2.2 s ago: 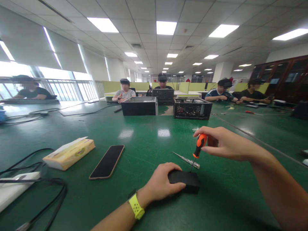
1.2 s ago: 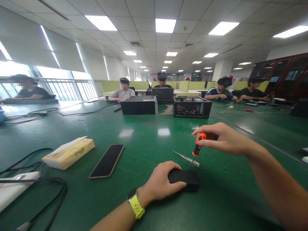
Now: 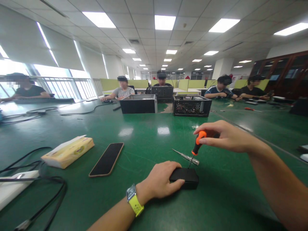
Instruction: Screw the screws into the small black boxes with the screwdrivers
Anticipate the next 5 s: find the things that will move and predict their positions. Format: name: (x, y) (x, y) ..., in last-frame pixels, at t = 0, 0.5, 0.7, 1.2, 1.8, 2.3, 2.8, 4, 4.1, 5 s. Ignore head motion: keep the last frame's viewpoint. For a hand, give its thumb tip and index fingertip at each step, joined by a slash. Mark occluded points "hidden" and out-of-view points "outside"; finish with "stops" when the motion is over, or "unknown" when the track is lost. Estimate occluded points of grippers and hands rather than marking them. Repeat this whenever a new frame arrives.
orange and black screwdriver: (196, 149) (198, 148) (196, 148) (197, 146) (197, 147) (198, 147) (198, 148) (192, 156) (192, 156) (189, 158)
right hand: (200, 143)/(194, 137) (200, 141)/(195, 137) (200, 139)/(192, 133) (201, 137)/(196, 134) (201, 139)/(194, 134) (200, 137)/(197, 137) (200, 137)/(195, 136) (190, 145)/(191, 145) (190, 146)/(190, 145) (192, 150)/(183, 139)

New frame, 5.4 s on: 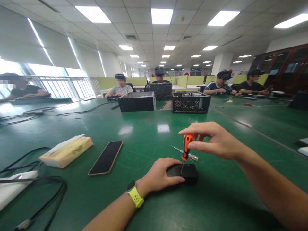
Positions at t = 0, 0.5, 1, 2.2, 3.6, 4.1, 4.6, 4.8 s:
orange and black screwdriver: (186, 153) (185, 152) (196, 145) (196, 151) stops
clear tester screwdriver: (187, 154) (187, 154) (187, 154) (192, 150) (206, 152) (206, 161) (208, 163) (208, 164)
right hand: (190, 145)/(180, 135) (189, 143)/(179, 133) (194, 133)/(186, 129) (196, 144)/(196, 145) (210, 141)/(210, 143) (211, 158)/(209, 156) (219, 160)/(217, 160) (217, 162)/(213, 162)

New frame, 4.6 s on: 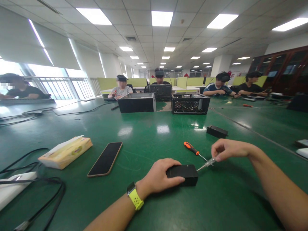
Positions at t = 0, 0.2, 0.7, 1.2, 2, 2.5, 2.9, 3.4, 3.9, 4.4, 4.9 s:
orange and black screwdriver: (196, 151) (196, 151) (196, 151) (196, 151) (196, 151) (196, 151) (196, 151) (196, 151) (196, 151) (182, 167) (191, 149)
clear tester screwdriver: (207, 164) (208, 165) (206, 148) (195, 163) (251, 125) (237, 128) (229, 130) (200, 142) (192, 146) (188, 152) (188, 152)
small black box: (183, 175) (183, 175) (181, 173) (181, 173) (222, 126) (232, 136) (239, 143) stops
small black box: (217, 132) (217, 132) (217, 132) (217, 132) (217, 132) (217, 132) (215, 133) (184, 145) (175, 173) (175, 177) (177, 176)
left hand: (184, 181)/(182, 168) (184, 181)/(183, 168) (182, 178)/(181, 164) (184, 183)/(183, 166) (175, 163)/(175, 156) (175, 163)/(176, 158) (176, 166)/(176, 160) (176, 166)/(169, 144) (179, 181)/(178, 164) (179, 184)/(177, 168) (180, 183)/(177, 169)
right hand: (218, 161)/(216, 161) (216, 164)/(213, 163) (212, 156)/(211, 155) (191, 183)/(187, 164) (233, 130)/(238, 129) unknown

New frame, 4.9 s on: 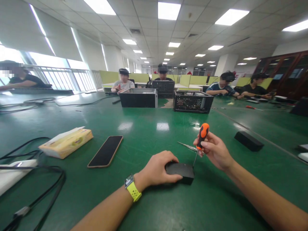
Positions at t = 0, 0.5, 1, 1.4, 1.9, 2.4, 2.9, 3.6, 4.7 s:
orange and black screwdriver: (200, 144) (201, 141) (198, 143) (193, 142) (197, 143) (188, 144) (183, 142) (195, 140) (188, 134)
small black box: (180, 172) (181, 171) (180, 173) (179, 172) (180, 172) (180, 172) (178, 172) (181, 170) (178, 162)
left hand: (181, 179)/(179, 165) (182, 179)/(180, 165) (181, 180)/(179, 166) (181, 180)/(178, 166) (182, 179)/(180, 166) (181, 179)/(179, 165) (181, 179)/(179, 165) (182, 177)/(180, 165) (180, 168)/(178, 156)
right hand: (201, 143)/(199, 138) (201, 142)/(201, 138) (195, 145)/(200, 123) (193, 122)/(202, 132) (192, 130)/(203, 137) (190, 130)/(184, 128) (191, 128)/(189, 126) (193, 129)/(188, 126) (185, 126)/(181, 120)

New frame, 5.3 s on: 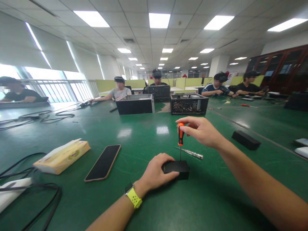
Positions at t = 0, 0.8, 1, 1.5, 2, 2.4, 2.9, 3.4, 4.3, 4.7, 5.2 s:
orange and black screwdriver: (180, 141) (179, 135) (178, 134) (179, 137) (170, 142) (173, 141) (173, 141) (174, 140) (168, 132) (167, 138) (171, 139)
small black box: (176, 169) (174, 161) (175, 161) (174, 165) (176, 166) (176, 167) (176, 167) (176, 167) (179, 159) (180, 156) (181, 156)
left hand: (178, 174)/(175, 162) (177, 170)/(174, 159) (177, 171)/(174, 156) (184, 126)/(188, 120) (174, 134)/(169, 135) (175, 137)/(177, 131) (176, 134)/(178, 129) (178, 135)/(180, 129) (168, 129)/(171, 124) (168, 132)/(171, 131) (171, 135)/(174, 132)
right hand: (181, 128)/(176, 124) (179, 127)/(173, 123) (178, 128)/(172, 123) (186, 139)/(185, 132) (180, 178)/(180, 166) (181, 178)/(179, 166) (181, 178)/(180, 167) (181, 178)/(180, 167) (182, 168)/(182, 160) (183, 164)/(182, 157) (184, 164)/(182, 157)

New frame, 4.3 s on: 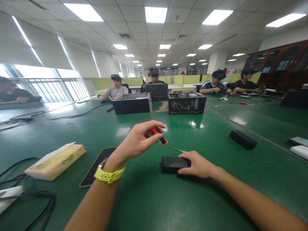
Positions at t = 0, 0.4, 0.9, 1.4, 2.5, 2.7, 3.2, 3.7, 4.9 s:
orange and black screwdriver: (163, 140) (162, 146) (166, 147) stops
left hand: (163, 137)/(166, 131) (162, 140)/(166, 138) (166, 142)/(170, 139) (166, 142)/(170, 138) (167, 143)/(171, 139) (167, 143)/(171, 139) (170, 141)/(177, 131) (170, 141)/(175, 130) (169, 142)/(173, 130)
right hand: (179, 174)/(179, 165) (180, 169)/(179, 161) (180, 169)/(179, 161) (179, 169)/(179, 161) (180, 166)/(176, 159) stops

